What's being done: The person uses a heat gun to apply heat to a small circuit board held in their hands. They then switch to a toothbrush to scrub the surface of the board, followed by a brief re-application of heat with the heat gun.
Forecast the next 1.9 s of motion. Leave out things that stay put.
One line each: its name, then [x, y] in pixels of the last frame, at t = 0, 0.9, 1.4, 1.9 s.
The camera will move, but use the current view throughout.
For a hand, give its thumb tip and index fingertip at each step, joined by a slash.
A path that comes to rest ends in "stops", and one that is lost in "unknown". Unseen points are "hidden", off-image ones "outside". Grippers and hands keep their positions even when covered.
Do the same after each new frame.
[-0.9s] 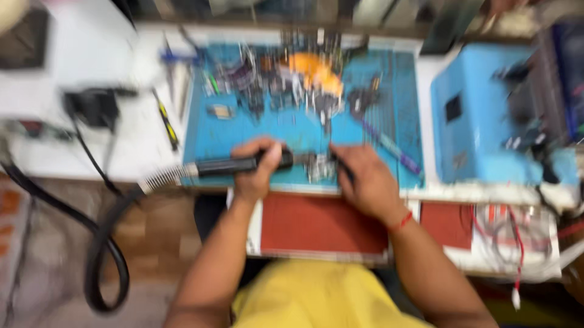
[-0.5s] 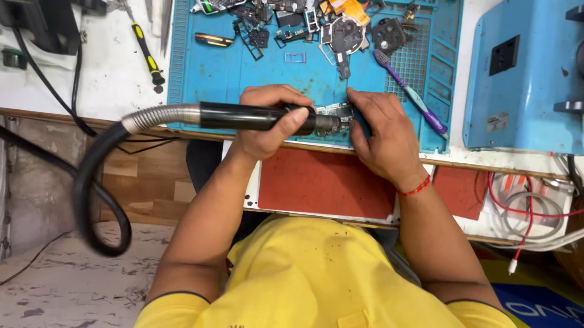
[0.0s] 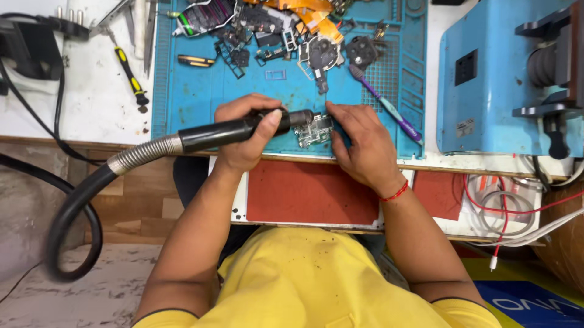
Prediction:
black heat gun with hose: [239, 129] [255, 140] [287, 172] [283, 167]
left hand: [277, 122]/[279, 114] [291, 130]/[290, 124] [324, 169]/[313, 133] [256, 186]/[261, 165]
right hand: [335, 137]/[328, 109] [333, 141]/[324, 111] [321, 158]/[322, 125] [328, 149]/[330, 124]

